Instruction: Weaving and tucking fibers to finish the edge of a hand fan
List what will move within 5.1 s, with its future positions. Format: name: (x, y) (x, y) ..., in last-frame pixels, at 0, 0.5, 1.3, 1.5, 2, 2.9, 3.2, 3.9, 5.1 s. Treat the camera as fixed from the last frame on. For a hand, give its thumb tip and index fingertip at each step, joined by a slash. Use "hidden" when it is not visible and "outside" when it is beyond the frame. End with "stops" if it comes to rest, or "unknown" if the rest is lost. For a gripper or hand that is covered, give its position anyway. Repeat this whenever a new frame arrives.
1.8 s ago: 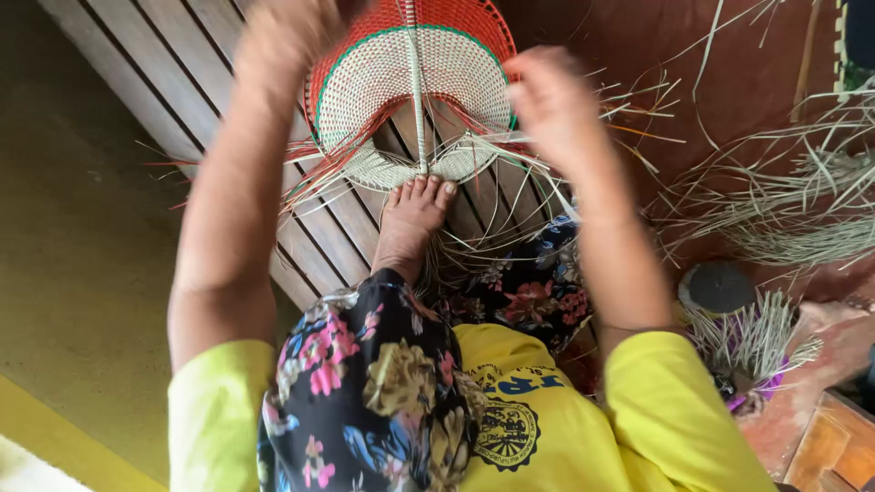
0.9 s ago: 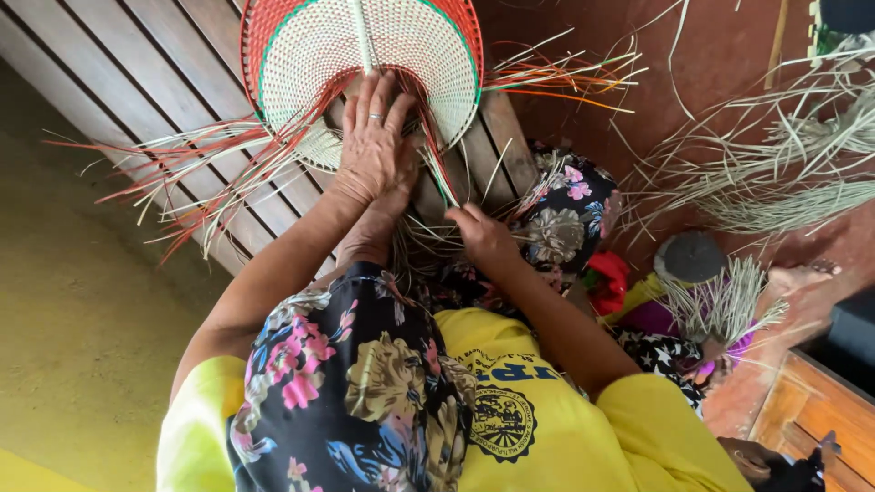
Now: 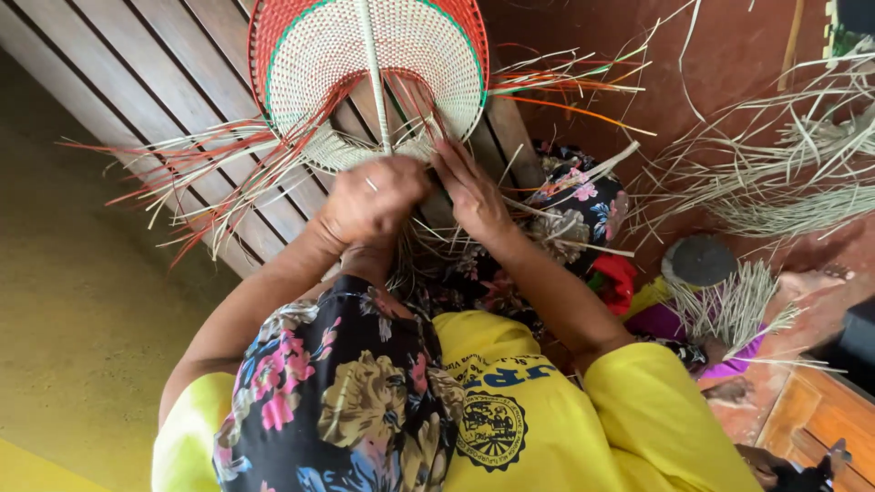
left hand: (414, 190)/(415, 153) (461, 200)/(470, 147) (339, 138)/(333, 120) (352, 163)/(348, 140) (348, 205)/(344, 184) (356, 110)/(374, 126) (341, 78)/(370, 91) (360, 122)/(373, 125) (363, 128)/(374, 130)
right hand: (443, 173)/(426, 153) (669, 267)/(623, 255) (351, 119)/(346, 124) (337, 88)/(348, 126) (337, 109)/(336, 115) (444, 234)/(459, 247) (457, 290)/(462, 284) (414, 95)/(415, 87) (397, 109)/(409, 111)

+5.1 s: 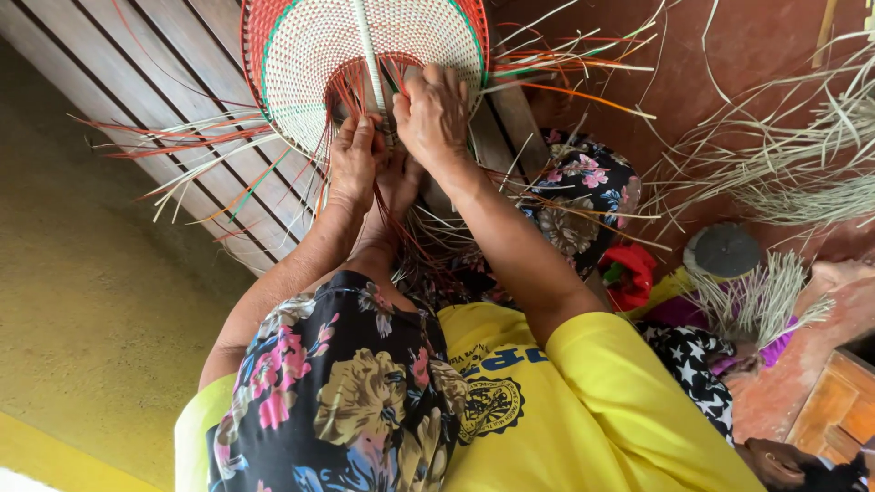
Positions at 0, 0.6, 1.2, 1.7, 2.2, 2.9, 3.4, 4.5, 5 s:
left hand: (366, 118)/(377, 120) (386, 113)/(396, 117) (390, 118)/(399, 122) (385, 114)/(395, 128) (365, 111)/(375, 131) (381, 125)/(393, 142) (379, 129)/(393, 144) (408, 122)/(402, 132) (395, 130)/(393, 145)
right hand: (398, 97)/(411, 99) (418, 125)/(421, 130) (397, 151)/(407, 150) (430, 127)/(422, 130) (472, 171)/(449, 159) (551, 104)/(540, 94) (399, 91)/(396, 103) (394, 156)/(402, 167) (500, 180)/(510, 195)

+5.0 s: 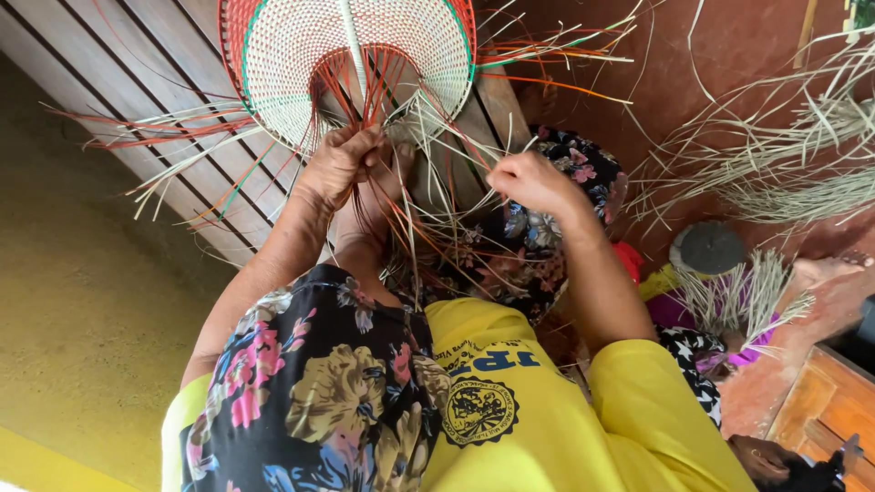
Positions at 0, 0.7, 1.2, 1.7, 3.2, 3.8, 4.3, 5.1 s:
left hand: (384, 128)/(382, 143) (373, 147)/(378, 166) (374, 170)/(371, 188) (372, 174)/(367, 188) (231, 156)/(229, 141) (369, 154)/(365, 148) (364, 100)/(353, 120) (361, 117)/(362, 129)
right hand: (491, 179)/(500, 195) (364, 105)/(354, 105) (344, 106)/(320, 100) (343, 87)/(319, 96) (348, 105)/(343, 117) (359, 66)/(345, 104) (360, 146)/(370, 151) (390, 142)/(394, 151)

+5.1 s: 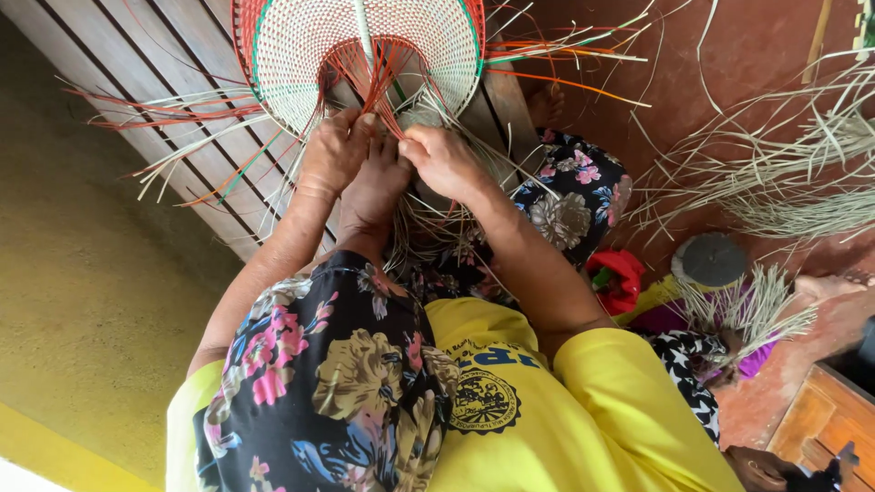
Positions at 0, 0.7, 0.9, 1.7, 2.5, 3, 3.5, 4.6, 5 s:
woven red and cream hand fan: (364, 36) (364, 47) (365, 51) (363, 54) (364, 46) (366, 48) stops
left hand: (372, 117)/(372, 128) (373, 126)/(380, 143) (374, 129)/(379, 149) (265, 285)/(268, 282) (328, 105)/(315, 116) (317, 102)/(309, 117) (397, 174)/(394, 162) (328, 201)/(317, 210) (201, 156)/(195, 146)
right hand: (400, 142)/(403, 151) (378, 116)/(376, 126) (382, 116)/(368, 116) (362, 114)/(363, 120) (363, 120)/(372, 112) (367, 118)/(365, 124) (361, 116)/(374, 140) (389, 121)/(395, 123) (388, 121)/(392, 121)

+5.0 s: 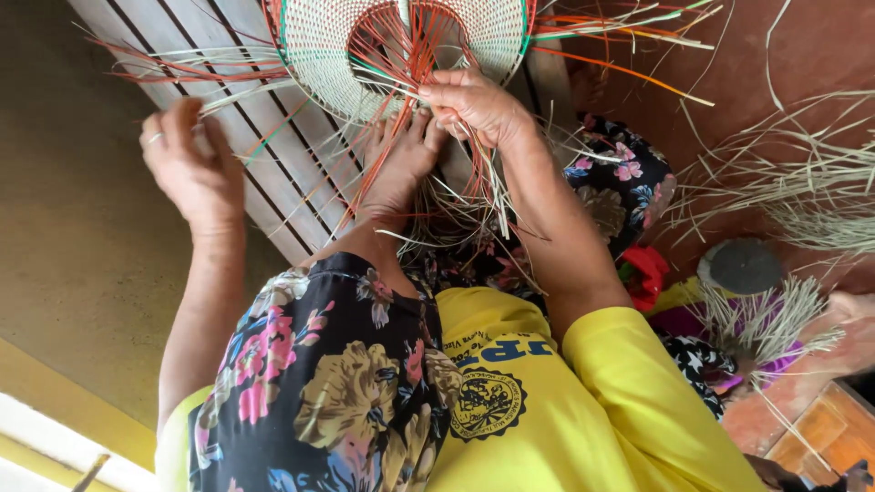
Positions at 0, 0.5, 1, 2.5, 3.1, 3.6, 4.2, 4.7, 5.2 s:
woven red and cream hand fan: (405, 16) (403, 8) (402, 13) (405, 17) (406, 13) outside (401, 1) (403, 5) (406, 8)
left hand: (222, 120)/(217, 109) (395, 100)/(405, 108) (398, 110)/(401, 114) (407, 104)/(414, 114) (386, 72)/(395, 89) (393, 80)/(392, 92) (397, 88)/(395, 92) (420, 115)/(419, 97) (412, 76)/(402, 109)
right hand: (419, 94)/(424, 94) (422, 110)/(424, 122) (428, 132)/(429, 143) (420, 97)/(420, 117) (427, 105)/(430, 124) (416, 98)/(424, 120) (409, 92)/(415, 116) (415, 93)/(417, 105) (425, 114)/(431, 122)

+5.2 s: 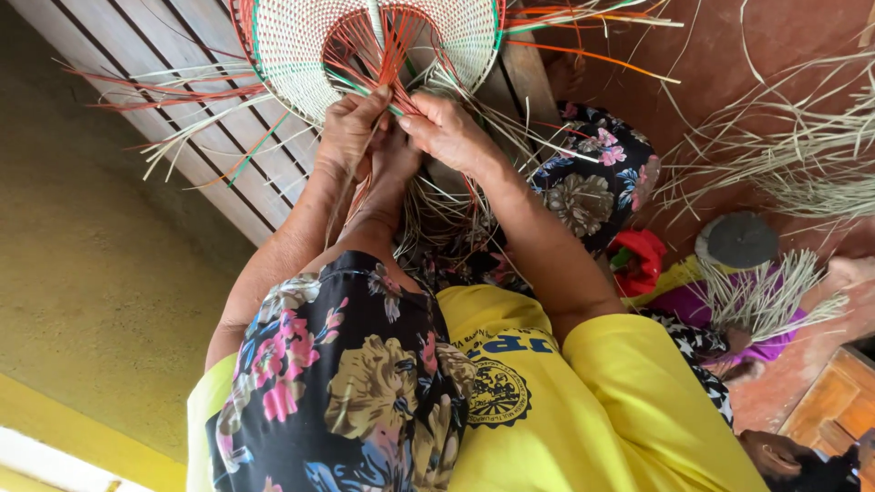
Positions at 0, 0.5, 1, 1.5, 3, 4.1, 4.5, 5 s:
left hand: (386, 86)/(379, 119) (388, 93)/(374, 122) (387, 90)/(372, 117) (394, 97)/(382, 116) (386, 81)/(404, 93) (405, 104)/(395, 116) (389, 89)/(391, 105) (381, 83)/(384, 97)
right hand: (402, 122)/(408, 130) (393, 100)/(392, 107) (395, 96)/(394, 104) (406, 108)/(413, 115) (447, 68)/(463, 74) (343, 213)/(358, 216) (482, 87)/(470, 60) (390, 117)/(393, 101)

